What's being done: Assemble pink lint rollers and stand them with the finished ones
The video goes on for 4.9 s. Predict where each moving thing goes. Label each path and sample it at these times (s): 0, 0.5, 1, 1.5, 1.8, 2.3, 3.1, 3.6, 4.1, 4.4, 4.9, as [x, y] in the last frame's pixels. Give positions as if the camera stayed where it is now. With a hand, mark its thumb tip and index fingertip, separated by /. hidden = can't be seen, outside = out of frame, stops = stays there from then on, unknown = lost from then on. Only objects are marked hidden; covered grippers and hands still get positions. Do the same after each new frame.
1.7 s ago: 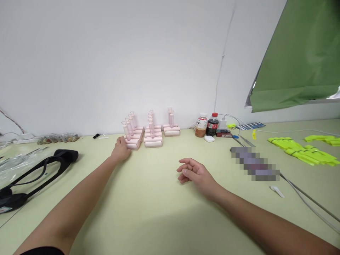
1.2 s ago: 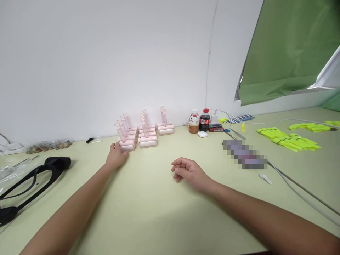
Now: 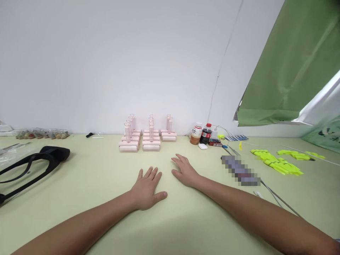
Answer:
pink lint roller frame: [169, 136] [168, 136] [171, 137] [171, 161] [174, 162] [172, 177] [153, 158] [168, 169] [162, 179] [158, 194] [156, 181]
pink handle with heart loop: [170, 125] [171, 124] [174, 125] [193, 147] [191, 150] [155, 162] [132, 158] [150, 164] hidden hidden hidden
translucent pink roller cover: hidden hidden hidden [171, 166] [173, 168] [183, 182] [184, 163] [191, 157] stops
white adhesive roll: hidden hidden hidden hidden hidden hidden [160, 158] [176, 171] [173, 185] [171, 195] [170, 184]
left hand: [176, 193]/[171, 173] [175, 193]/[172, 174] [175, 192]/[172, 175] [186, 174]/[182, 164] [184, 174]/[182, 173] [180, 175]/[178, 172] [164, 158]/[162, 159] [177, 169]/[176, 176] [179, 186]/[176, 177] [180, 207]/[171, 193] [175, 185]/[168, 183]
right hand: [183, 169]/[181, 158] [177, 126]/[182, 124] [181, 128]/[183, 128] [197, 150]/[195, 152] [185, 172]/[182, 162] [187, 176]/[190, 152] [198, 167]/[191, 157] [182, 175]/[179, 169] [180, 199]/[181, 192] [181, 208]/[173, 195] [177, 198]/[178, 190]

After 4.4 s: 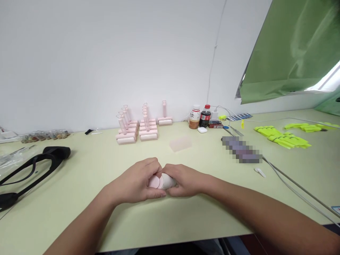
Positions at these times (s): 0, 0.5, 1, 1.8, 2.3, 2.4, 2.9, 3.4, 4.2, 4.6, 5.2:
pink lint roller frame: [154, 182] [151, 170] [170, 179] [148, 179] stops
white adhesive roll: [168, 181] [167, 171] [172, 152] [168, 159] [163, 158] [163, 158] [162, 156] [162, 154] [170, 158] [157, 154] [157, 156]
round pink end cap: hidden [159, 166] [169, 143] [158, 155] [150, 155] [149, 155] [147, 153] [147, 153] [162, 167] hidden hidden
round pink end cap: hidden hidden hidden hidden hidden hidden hidden [177, 158] [175, 173] hidden hidden
left hand: [175, 192]/[166, 180] [169, 173]/[161, 172] [177, 184]/[177, 188] [167, 159]/[164, 153] [166, 158]/[160, 154] [165, 157]/[158, 152] [164, 156]/[159, 150] [166, 156]/[156, 150] [180, 169]/[177, 163] [171, 159]/[172, 154] [172, 160]/[168, 155]
right hand: [179, 191]/[172, 181] [175, 184]/[176, 176] [179, 161]/[181, 156] [179, 166]/[176, 158] [184, 159]/[175, 151] [185, 158]/[175, 150] [183, 157]/[178, 151] [186, 161]/[180, 150] [182, 172]/[173, 165] [180, 158]/[177, 160] [200, 135]/[199, 134]

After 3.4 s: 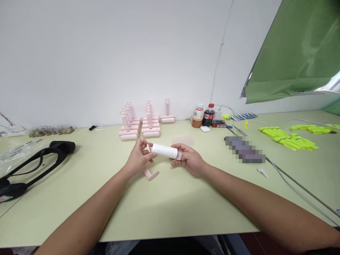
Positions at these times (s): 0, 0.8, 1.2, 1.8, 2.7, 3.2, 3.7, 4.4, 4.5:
white adhesive roll: [165, 151] [172, 155] [160, 150] [159, 152] [159, 134] [166, 138] [167, 136] [172, 139] [172, 140]
round pink end cap: [149, 149] [165, 163] hidden hidden hidden hidden hidden hidden hidden
round pink end cap: [180, 154] [178, 168] hidden hidden [182, 158] [177, 155] [180, 158] stops
left hand: [168, 153]/[158, 146] [182, 165]/[179, 160] [173, 155]/[174, 150] [174, 156]/[170, 152] [171, 131]/[170, 134] [177, 134]/[177, 139] [179, 133]/[178, 138] [186, 137]/[182, 141] [187, 139]/[182, 142]
right hand: [188, 158]/[182, 147] [184, 168]/[175, 162] [183, 155]/[179, 157] [203, 133]/[201, 132] [192, 156]/[185, 151] [187, 155]/[189, 158] [189, 155]/[189, 152] [197, 152]/[194, 153] [196, 151]/[194, 153]

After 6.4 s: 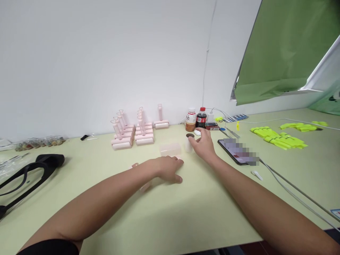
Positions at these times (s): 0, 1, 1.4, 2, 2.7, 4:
pink lint roller frame: [142, 186] [142, 186] [142, 186] [142, 186] [142, 186] [125, 193]
pink handle with heart loop: [121, 193] [121, 193] [121, 193] [121, 193] [121, 193] [113, 196]
pink lint roller frame with handle: [161, 124] [163, 124] [170, 117] [154, 142] [113, 139] [136, 163]
translucent pink roller cover: hidden hidden [172, 121] [153, 149] [139, 149] [144, 154]
white adhesive roll: hidden hidden hidden hidden [120, 138] [143, 161]
left hand: [193, 181]/[193, 166] [171, 112]/[173, 109] [170, 98]/[173, 96] [156, 138]/[158, 139] [116, 131]/[121, 135] [128, 196]/[121, 201]
right hand: [200, 137]/[204, 129] [193, 145]/[192, 139] [190, 140]/[193, 132] [164, 151]/[166, 142] [161, 149]/[156, 139] [154, 160]/[157, 162]

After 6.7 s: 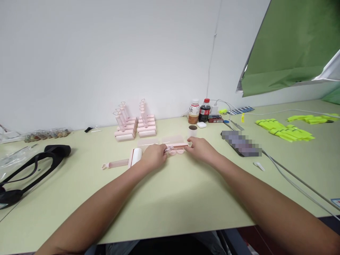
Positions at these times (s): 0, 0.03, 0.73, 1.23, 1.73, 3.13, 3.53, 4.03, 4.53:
pink handle with heart loop: [167, 149] [168, 150] [170, 150] [166, 136] [170, 145] [190, 139] [195, 142] stops
pink lint roller frame with handle: [131, 159] [131, 159] [131, 159] [131, 159] [131, 159] [131, 159] [131, 159] [157, 158] [157, 159]
white adhesive roll: [137, 156] [137, 156] [137, 156] [137, 156] [137, 156] [137, 156] [137, 156] [165, 159] [168, 159]
left hand: [172, 153]/[174, 155] [172, 153]/[174, 155] [176, 152]/[175, 153] [183, 136]/[181, 143] [174, 127]/[176, 140] [199, 132]/[190, 129] [135, 153]/[137, 148] [163, 163]/[161, 160] [172, 161]/[167, 151]
right hand: [196, 146]/[196, 143] [195, 146]/[197, 144] [198, 147]/[198, 150] [190, 145]/[188, 147] [185, 154]/[186, 162] [203, 144]/[208, 146] [206, 130]/[213, 137] [174, 170]/[170, 154] [175, 170]/[175, 159]

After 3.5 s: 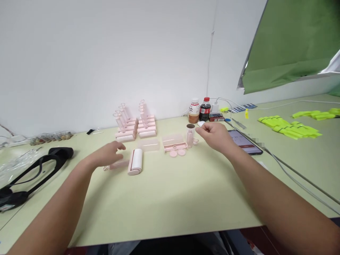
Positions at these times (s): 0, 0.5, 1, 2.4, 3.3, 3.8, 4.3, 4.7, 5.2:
pink lint roller frame with handle: [131, 161] [156, 159] [156, 159] [145, 166] [120, 164] [120, 158] stops
white adhesive roll: [137, 160] [165, 160] [167, 160] [171, 154] [165, 165] [165, 167] [166, 168] [161, 164] [160, 165]
left hand: [135, 154]/[137, 149] [163, 164]/[161, 161] [170, 162]/[166, 151] [150, 149]/[150, 146] [145, 148]/[147, 143] [161, 165]/[166, 162] [162, 167]/[167, 161] [156, 161]/[162, 158] [155, 159]/[160, 155]
right hand: [206, 130]/[213, 137] [173, 171]/[170, 155] [175, 171]/[175, 160] [175, 164]/[177, 152] [176, 174]/[174, 165] [178, 175]/[174, 166] [179, 174]/[175, 166] [180, 165]/[173, 156] [183, 164]/[176, 158]

